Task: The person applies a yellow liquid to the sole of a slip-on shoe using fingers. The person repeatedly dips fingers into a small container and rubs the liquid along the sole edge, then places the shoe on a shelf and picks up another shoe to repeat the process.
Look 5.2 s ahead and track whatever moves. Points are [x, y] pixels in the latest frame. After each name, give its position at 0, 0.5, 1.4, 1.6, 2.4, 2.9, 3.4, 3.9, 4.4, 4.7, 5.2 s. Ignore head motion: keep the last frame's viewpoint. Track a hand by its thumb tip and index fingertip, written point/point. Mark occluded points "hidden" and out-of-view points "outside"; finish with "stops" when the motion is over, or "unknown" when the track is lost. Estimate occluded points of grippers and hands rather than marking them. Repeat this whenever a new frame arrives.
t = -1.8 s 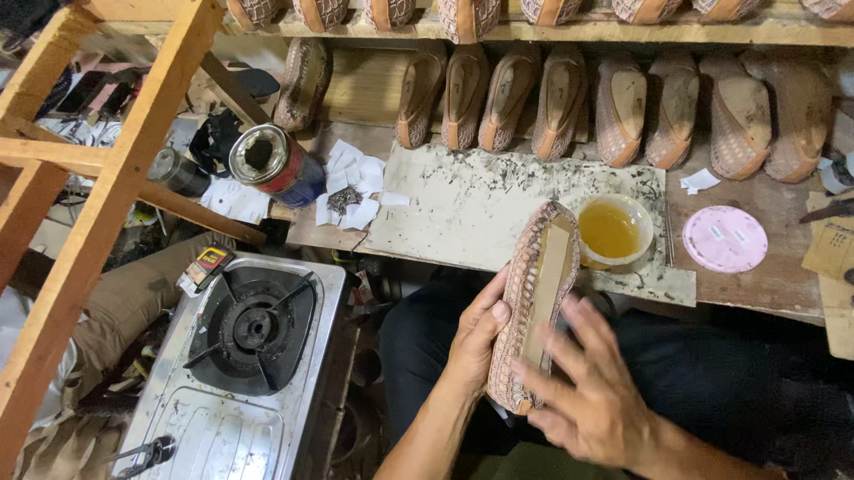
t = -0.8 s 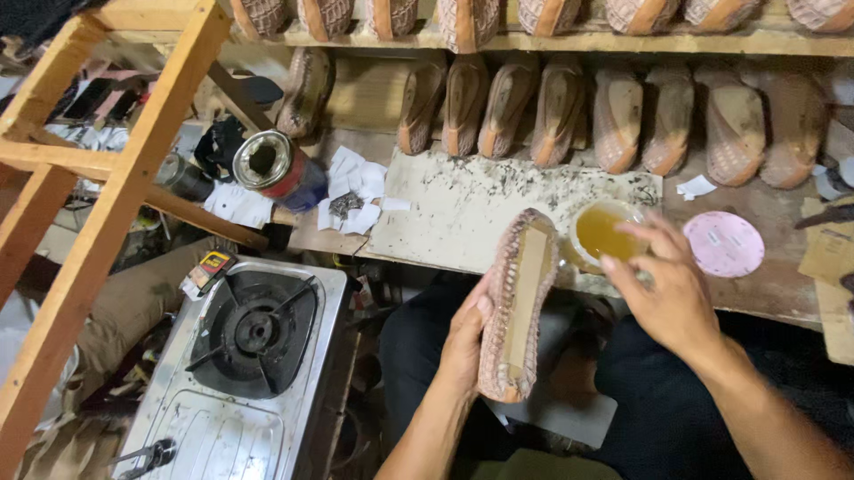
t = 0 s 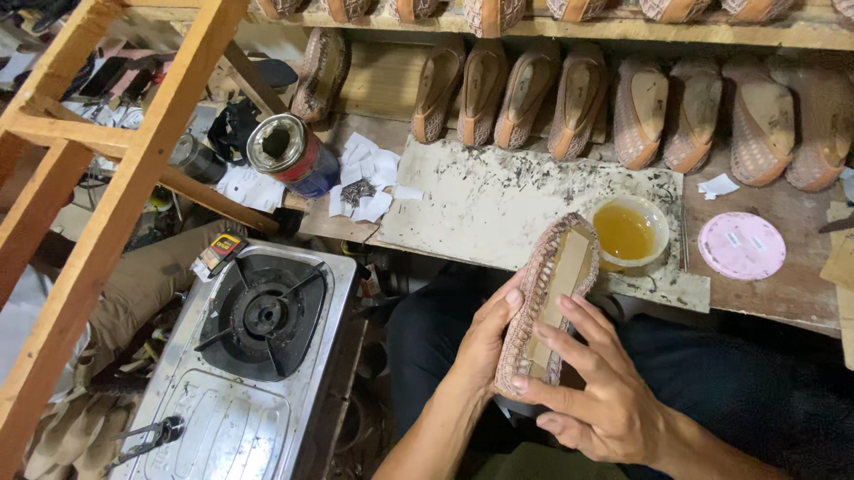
pink woven slip-on shoe: [547, 304] [538, 305] [531, 319] [513, 335] [574, 355] [533, 327] [548, 355] [534, 319] [546, 307] [543, 319] [526, 323]
left hand: [516, 291]/[541, 264] [498, 286]/[538, 275] [496, 312]/[512, 274] [478, 328]/[494, 260] [561, 381]/[548, 276] [500, 343]/[489, 259] [467, 327]/[543, 306] [496, 309]/[521, 273] [517, 297]/[532, 266] [513, 300]/[532, 274] [494, 303]/[517, 277]
right hand: [544, 417]/[523, 383] [531, 412]/[517, 386] [580, 326]/[571, 300] [597, 273]/[612, 239] [584, 317]/[570, 275] [597, 327]/[575, 292] [629, 265]/[627, 243] [635, 267]/[632, 285] [535, 390]/[523, 346] [536, 394]/[517, 358] [594, 281]/[603, 255]

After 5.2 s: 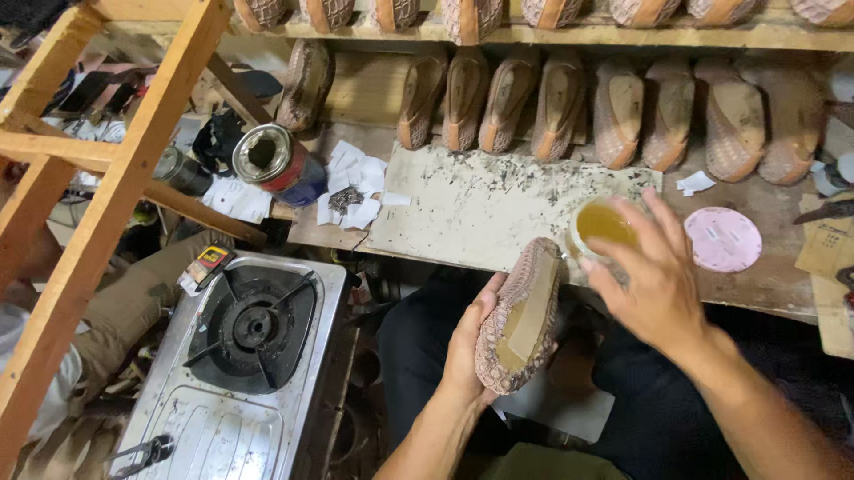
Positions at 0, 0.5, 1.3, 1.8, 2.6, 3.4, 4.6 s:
pink woven slip-on shoe: [519, 316] [532, 311] [526, 306] [525, 301] [507, 322] [519, 305] [500, 334]
left hand: [487, 297]/[508, 272] [500, 289]/[517, 267] [494, 286]/[517, 268] [500, 300]/[502, 259] [482, 328]/[480, 274] [496, 305]/[496, 264] [472, 329]/[479, 281]
right hand: [583, 271]/[591, 246] [595, 311]/[584, 300] [530, 399]/[513, 367] [527, 395]/[511, 363] [606, 258]/[619, 252] [529, 402]/[509, 373] [597, 263]/[614, 244]

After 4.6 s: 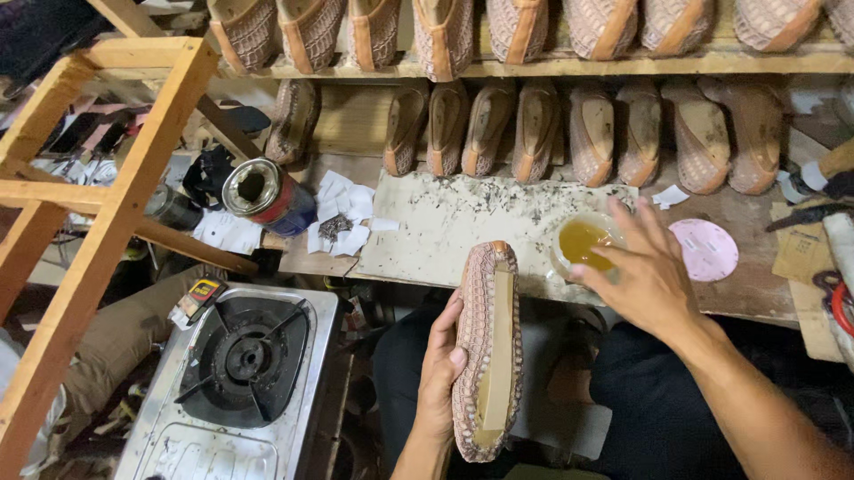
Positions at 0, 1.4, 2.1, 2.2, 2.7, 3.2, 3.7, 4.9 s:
pink woven slip-on shoe: [487, 351] [497, 350] [505, 340] [506, 341] [498, 364] [480, 380] [511, 375] [511, 362]
left hand: [459, 347]/[464, 298] [469, 346]/[473, 298] [482, 344]/[484, 296] [481, 347]/[483, 296] [465, 357]/[484, 310] [449, 359]/[476, 322] [485, 355]/[510, 320] [491, 363]/[506, 319]
right hand: [580, 276]/[596, 256] [578, 278]/[592, 249] [524, 378]/[509, 344] [525, 380]/[508, 349] [548, 327]/[540, 308] [584, 283]/[600, 262] [540, 349]/[540, 291] [556, 318]/[551, 289]

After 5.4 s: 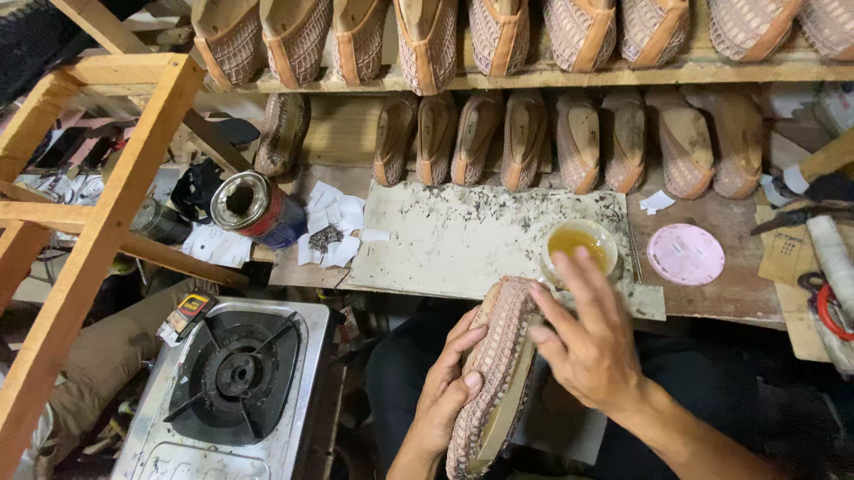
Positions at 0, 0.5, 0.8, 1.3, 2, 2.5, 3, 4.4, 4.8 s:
pink woven slip-on shoe: [495, 379] [465, 377] [464, 384] [482, 379] [479, 350] [471, 350] [463, 374] [484, 351] [483, 342]
left hand: [473, 378]/[487, 331] [432, 360]/[465, 322] [426, 371]/[463, 330] [448, 366]/[479, 327] [452, 341]/[462, 301] [444, 336]/[453, 303] [429, 358]/[449, 321] [453, 335]/[472, 302] [451, 324]/[466, 294]
right hand: [534, 328]/[535, 290] [563, 304]/[564, 286] [580, 278]/[591, 278] [538, 333]/[517, 304] [488, 390]/[471, 360] [471, 437]/[454, 410] [551, 289]/[565, 257] [501, 425]/[482, 396] [504, 394]/[489, 365]

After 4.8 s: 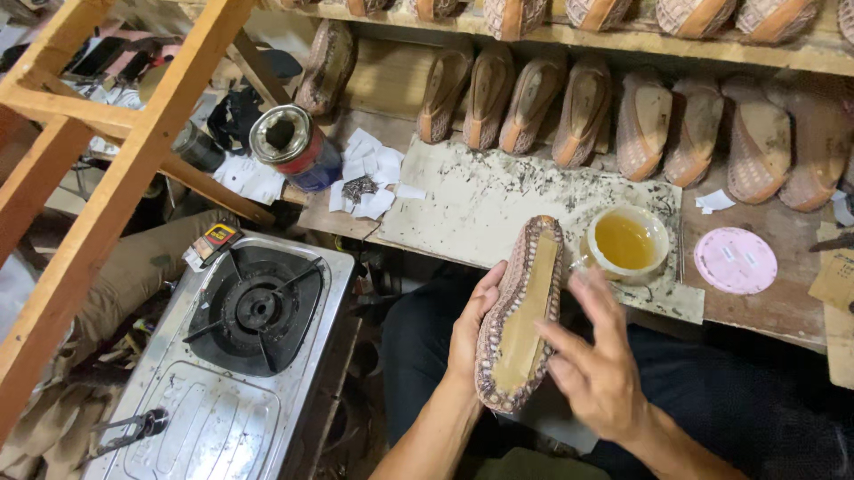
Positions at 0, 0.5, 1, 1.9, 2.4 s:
pink woven slip-on shoe: [519, 315] [519, 300] [515, 306] [538, 316] [518, 298]
left hand: [490, 291]/[506, 263] [487, 284]/[495, 253] [480, 283]/[496, 261] [503, 288]/[521, 269] [478, 279]/[490, 252]
right hand: [543, 371]/[531, 338] [517, 389]/[508, 355] [585, 289]/[598, 264] [527, 414]/[508, 383] [580, 382]/[566, 337]

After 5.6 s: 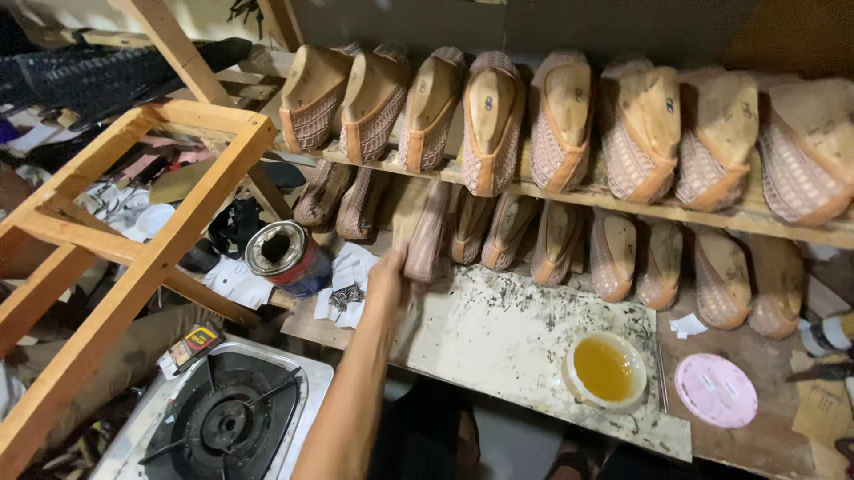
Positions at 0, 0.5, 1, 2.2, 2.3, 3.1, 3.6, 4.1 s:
pink woven slip-on shoe: [420, 229] outside outside outside outside outside outside outside
left hand: [405, 229]/[425, 233] outside/[482, 471] outside/[506, 475] [470, 478]/[510, 463] [468, 478]/[507, 460] outside/[530, 473] outside/[525, 468] outside/[480, 468]
right hand: outside/[590, 459] [596, 449]/[616, 406] outside outside/[596, 448] [599, 461]/[614, 421] outside outside [591, 456]/[604, 417]

